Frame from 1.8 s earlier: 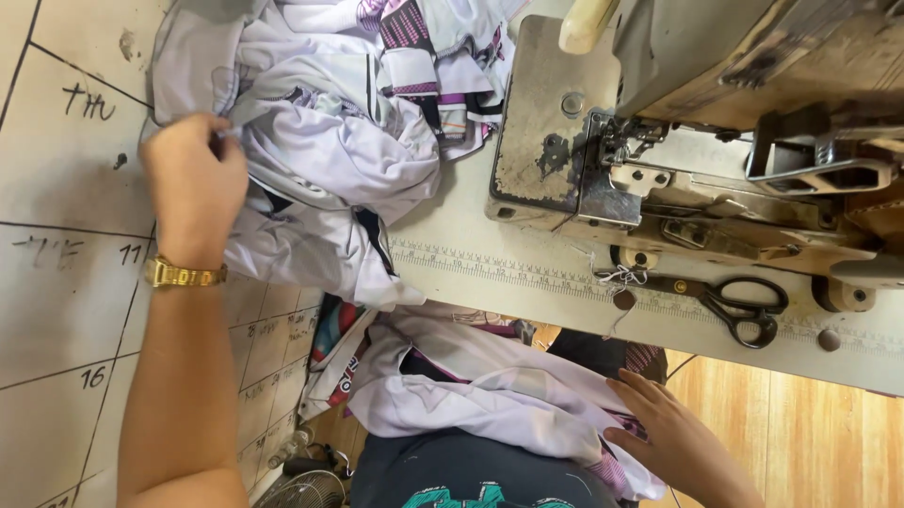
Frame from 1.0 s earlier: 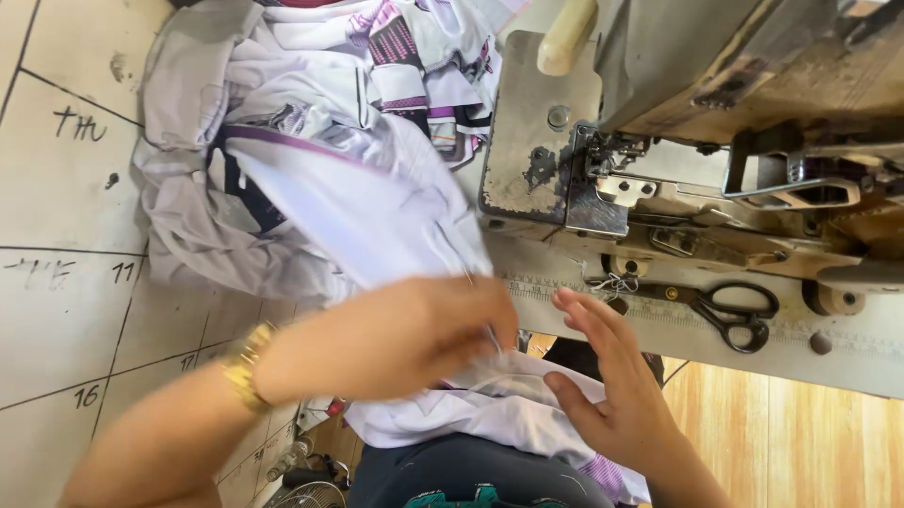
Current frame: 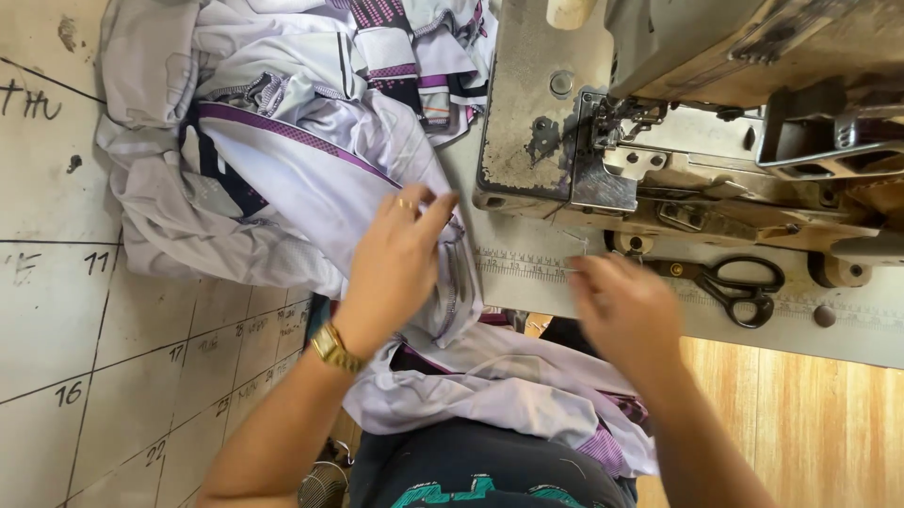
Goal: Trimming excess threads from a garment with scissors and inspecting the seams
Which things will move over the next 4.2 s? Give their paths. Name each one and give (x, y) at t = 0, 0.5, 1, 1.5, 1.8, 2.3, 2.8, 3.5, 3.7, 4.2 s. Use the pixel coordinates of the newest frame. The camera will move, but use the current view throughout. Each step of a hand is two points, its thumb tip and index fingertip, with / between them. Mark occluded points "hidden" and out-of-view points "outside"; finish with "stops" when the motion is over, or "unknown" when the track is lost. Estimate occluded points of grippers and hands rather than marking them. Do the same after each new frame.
black metal scissors: (701, 278) (710, 282) (705, 309) (672, 294) (690, 295) (745, 287) stops
purple, black and white jersey: (332, 190) (333, 188) (340, 196) (342, 197) (345, 194) (380, 172) (309, 118) (361, 191) (361, 191) (394, 191)
left hand: (435, 237)/(454, 213) (459, 252)/(442, 236) (509, 226)/(511, 238) (521, 228)/(522, 239) (508, 262)/(496, 261) (349, 83)/(395, 90) (503, 198)/(523, 193) (539, 292)/(537, 284) (532, 280)/(536, 284) (422, 249)/(430, 241)
right hand: (573, 285)/(570, 269) (647, 280)/(643, 262) (615, 302)/(602, 291) (564, 289)/(561, 270) (597, 294)/(605, 270) (651, 273)/(673, 260) (582, 306)/(572, 283) (552, 288)/(529, 271) (546, 289)/(532, 269) (644, 261)/(618, 250)

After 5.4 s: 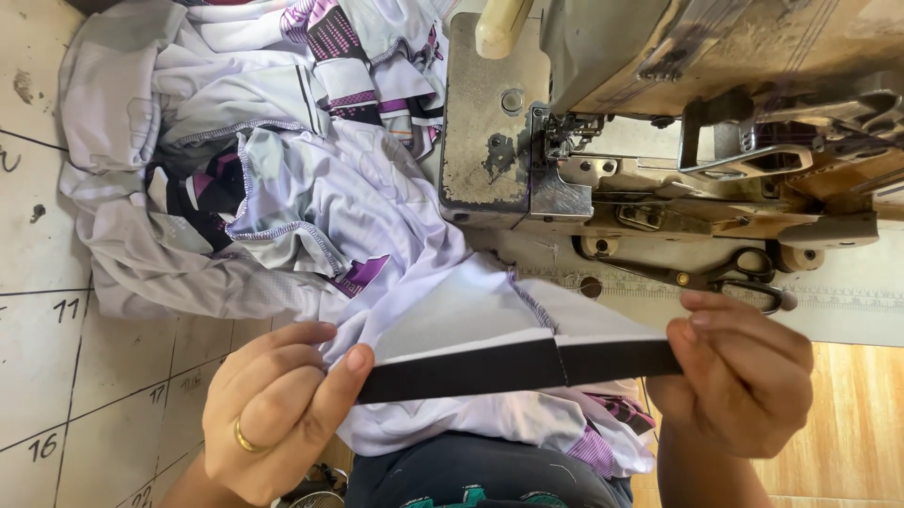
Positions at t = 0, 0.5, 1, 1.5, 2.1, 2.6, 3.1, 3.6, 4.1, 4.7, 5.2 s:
purple, black and white jersey: (381, 254) (382, 262) (398, 285) (455, 240) (463, 215) (451, 221) (451, 222) (417, 189) (383, 194) (369, 213) (373, 231)
left hand: (358, 351)/(353, 351) (319, 379)/(315, 351) (449, 129)/(460, 124) (515, 94)/(520, 107) (525, 69)/(540, 18) (523, 70)/(543, 23) (540, 47)/outside (448, 306)/(439, 269) (184, 271)/(194, 253) (148, 338)/(150, 304) (203, 444)/(224, 360)
right hand: (656, 366)/(678, 331) (624, 351)/(626, 358) (497, 398)/(460, 364) (555, 287)/(535, 281) (571, 233)/(541, 227) (572, 224)/(539, 224) (567, 210)/(536, 207) (558, 191)/(539, 192) (542, 220)/(538, 209) (521, 249)/(500, 235) (506, 248)/(512, 241)

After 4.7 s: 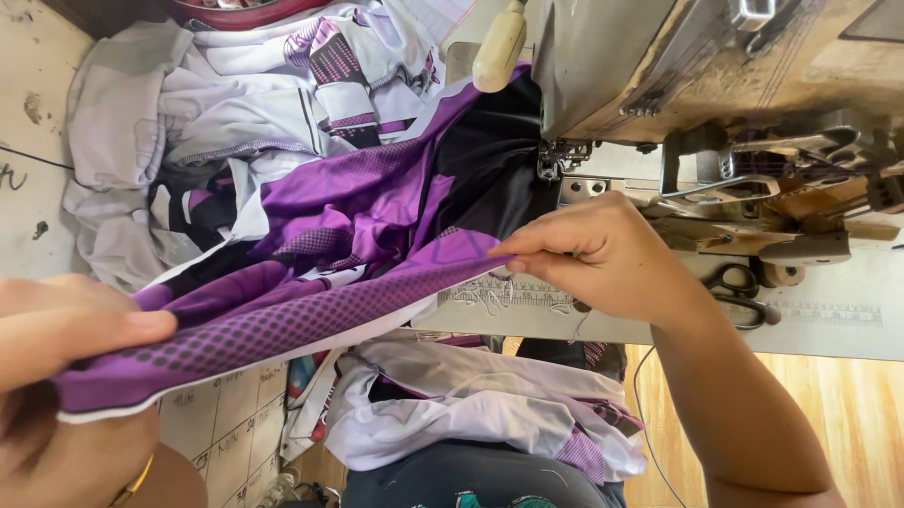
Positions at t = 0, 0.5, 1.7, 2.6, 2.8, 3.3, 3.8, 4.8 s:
purple, black and white jersey: (367, 233) (370, 250) (446, 263) (453, 232) (451, 232) (452, 220) (426, 220) (376, 199)
left hand: (152, 353)/(154, 320) (205, 456)/(227, 374) (525, 171)/(532, 130) (524, 113)/(536, 79) (522, 100)/(532, 71) (512, 73)/(519, 45) (351, 334)/(367, 321) (122, 266)/(142, 231)
right hand: (512, 266)/(492, 253) (498, 265)/(504, 259) (554, 352)/(522, 345) (559, 265)/(526, 260) (561, 245)/(530, 244) (556, 218)/(528, 217) (549, 222)/(530, 221) (553, 225)/(536, 219)

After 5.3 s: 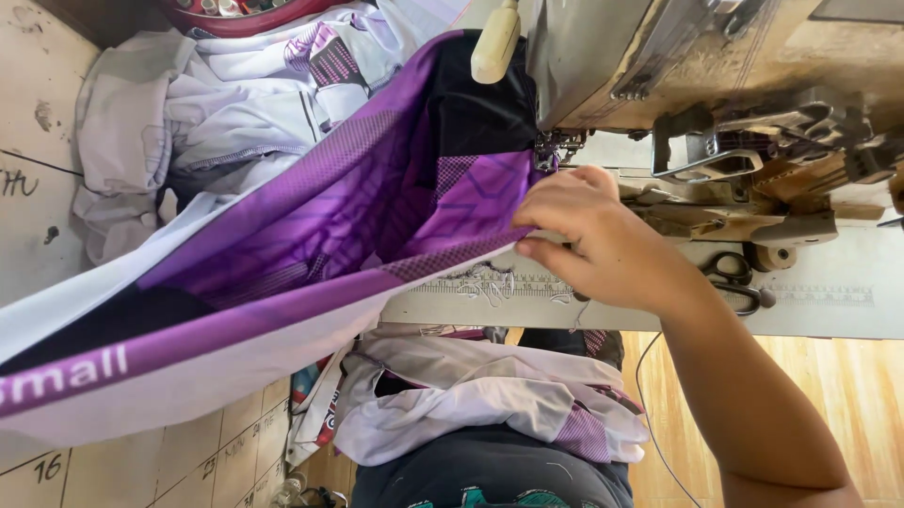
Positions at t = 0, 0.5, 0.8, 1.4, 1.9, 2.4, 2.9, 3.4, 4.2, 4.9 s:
purple, black and white jersey: (360, 219) (443, 254) (465, 257) (470, 227) (467, 213) (460, 204) (415, 204) (374, 234) (412, 237) (467, 228)
right hand: (519, 247)/(509, 245) (540, 361)/(524, 350) (552, 380)/(539, 371) (563, 301)/(531, 299) (566, 249)/(534, 249) (550, 199)/(529, 195) (556, 205)/(521, 200) (513, 254)/(504, 238) (521, 341)/(492, 330) (556, 319)/(524, 312)

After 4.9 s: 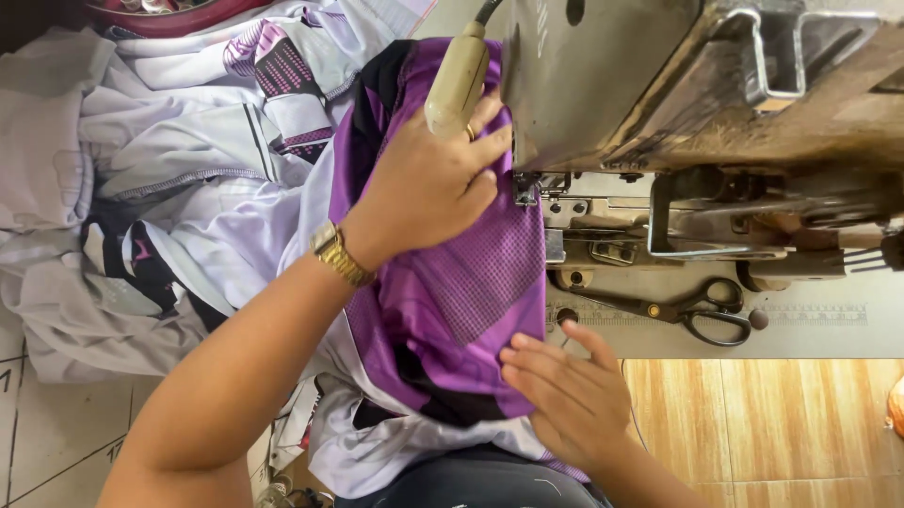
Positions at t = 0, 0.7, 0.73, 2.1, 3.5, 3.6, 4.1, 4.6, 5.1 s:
purple, black and white jersey: (438, 275) (439, 236) (439, 235) (345, 270) (429, 314) (431, 306) (438, 261) (427, 228) (426, 211)
left hand: (492, 165)/(508, 135) (517, 134)/(497, 80) (518, 134)/(495, 81) (212, 452)/(239, 444) (509, 212)/(508, 162) (499, 207)/(507, 159) (499, 135)/(497, 122) (520, 123)/(506, 39) (455, 19)/outside
right hand: (540, 384)/(504, 372) (546, 296)/(504, 294) (547, 296)/(505, 293) (510, 261)/(503, 262) (540, 443)/(504, 445) (546, 432)/(507, 436) (556, 360)/(517, 358) (539, 298)/(513, 303) (530, 243)/(512, 245)

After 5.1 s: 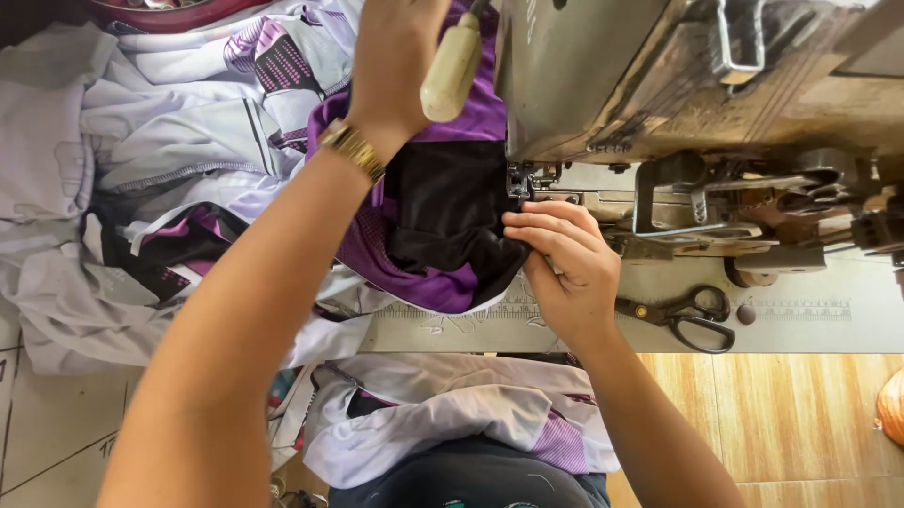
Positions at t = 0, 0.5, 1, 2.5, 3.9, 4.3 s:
purple, black and white jersey: (424, 205) (400, 198) (344, 213) (412, 272) (437, 232) (433, 229)
left hand: (454, 21)/(453, 1) (312, 231)/(329, 215) (71, 180)/(77, 117) (326, 463)/(375, 417) (506, 117)/(494, 59) (487, 68)/(482, 57)
right hand: (525, 236)/(508, 237) (518, 237)/(500, 233) (528, 255)/(516, 242) (530, 406)/(493, 368) (529, 269)/(496, 267) (528, 234)/(498, 234)

